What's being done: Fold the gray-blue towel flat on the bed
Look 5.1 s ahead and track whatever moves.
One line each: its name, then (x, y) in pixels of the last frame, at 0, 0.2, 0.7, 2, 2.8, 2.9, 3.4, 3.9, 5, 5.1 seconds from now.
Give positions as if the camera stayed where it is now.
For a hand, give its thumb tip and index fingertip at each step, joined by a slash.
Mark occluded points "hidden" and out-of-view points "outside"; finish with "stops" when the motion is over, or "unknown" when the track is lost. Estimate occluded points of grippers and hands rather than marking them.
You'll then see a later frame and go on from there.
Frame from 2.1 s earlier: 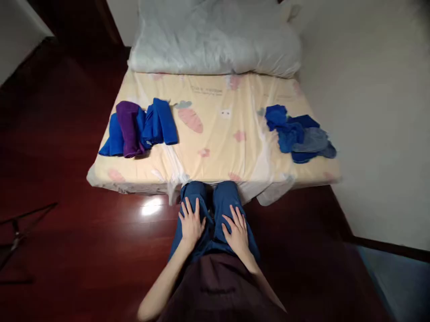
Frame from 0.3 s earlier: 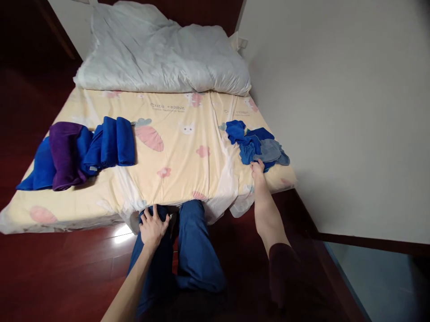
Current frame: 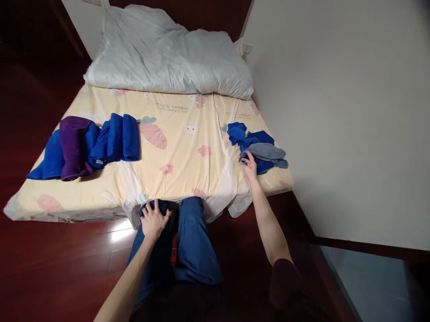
gray-blue towel: (267, 153) (239, 172) (194, 193) (189, 232) (162, 210) (136, 275) (206, 264) (210, 205) (202, 169) (201, 172)
left hand: (166, 209)/(156, 200) (166, 209)/(156, 200) (165, 211)/(156, 202) (154, 212)/(159, 210) unknown
right hand: (237, 163)/(240, 150) (201, 184)/(198, 169) (192, 204)/(189, 193) (232, 222)/(240, 228) (258, 216)/(262, 214) (262, 209)/(265, 207) (307, 181)/(305, 186) unknown

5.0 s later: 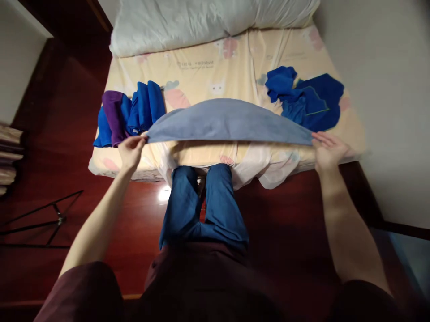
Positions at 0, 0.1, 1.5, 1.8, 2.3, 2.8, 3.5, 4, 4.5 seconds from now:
gray-blue towel: (225, 123) (224, 129) (201, 128) (201, 128) (201, 128) (218, 130) (230, 128) (222, 126) (220, 124)
folded blue towel: (153, 101) (153, 101) (144, 101) (141, 101) (143, 104) stops
left hand: (145, 138)/(147, 137) (153, 147)/(153, 147) (153, 132)/(159, 126) (147, 132)/(154, 125) (159, 127)/(162, 121) (174, 120)/(170, 122) (180, 131)/(175, 128) (159, 107)/(157, 112) (189, 116)/(181, 111)
right hand: (312, 140)/(317, 133) (302, 147)/(306, 141) (142, 117)/(150, 104) (138, 117)/(142, 104) (211, 107)/(208, 106) (277, 115)/(275, 114) (279, 115)/(280, 109) (280, 107)/(280, 106) (273, 111)/(278, 104)

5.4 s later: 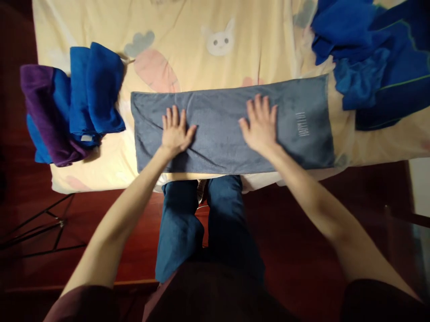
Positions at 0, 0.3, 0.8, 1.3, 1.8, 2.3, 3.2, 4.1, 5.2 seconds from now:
gray-blue towel: (230, 129) (229, 132) (233, 143) (235, 143) (228, 141) (227, 138) (220, 134) stops
left hand: (195, 127)/(183, 112) (203, 141)/(197, 124) (139, 169)/(135, 160) (134, 179)/(136, 169) (161, 158)/(151, 140) (187, 148)/(173, 132) (171, 118)/(155, 106) (149, 90)/(139, 91) (157, 156)/(147, 139)
right hand: (241, 121)/(249, 103) (245, 138)/(249, 121) (283, 149)/(295, 133) (305, 157)/(317, 144) (282, 138)/(295, 123) (278, 131)/(288, 117) (254, 100)/(263, 87) (284, 71)/(284, 76) (302, 134)/(313, 119)

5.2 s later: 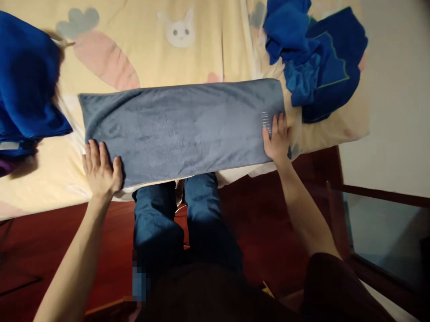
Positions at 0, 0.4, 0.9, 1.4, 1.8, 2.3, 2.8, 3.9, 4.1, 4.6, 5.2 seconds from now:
gray-blue towel: (187, 131) (196, 138) (196, 138) (196, 138) (196, 138) (196, 138) (198, 135) (192, 135) stops
left hand: (121, 161)/(105, 142) (134, 174)/(119, 156) (159, 232)/(145, 213) (140, 182)/(129, 161) (129, 127)/(112, 106) (130, 105)/(125, 98) (95, 95)/(101, 96) (150, 199)/(145, 183) (163, 230)/(151, 214) (168, 234)/(153, 219) (161, 236)/(144, 223)
right hand: (264, 130)/(272, 117) (241, 139)/(250, 123) (188, 188)/(192, 169) (189, 195)/(195, 174) (188, 189)/(193, 169) (187, 187)/(193, 167) (186, 186)/(192, 166) (187, 189)/(193, 168) (190, 196)/(187, 183) (198, 184)/(191, 179) (194, 174)/(195, 171)

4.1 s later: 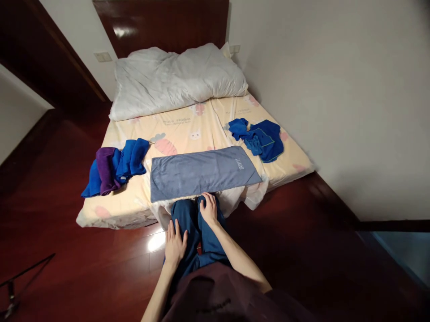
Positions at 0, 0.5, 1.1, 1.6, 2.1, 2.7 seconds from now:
left hand: (184, 231)/(177, 219) (187, 234)/(179, 221) (182, 235)/(173, 222) (182, 235)/(173, 222) (181, 235)/(172, 223) (186, 173)/(186, 173)
right hand: (202, 201)/(200, 194) (206, 194)/(202, 192) (204, 190)/(205, 189) (206, 188)/(203, 188) (207, 188)/(201, 186) (208, 188)/(203, 184)

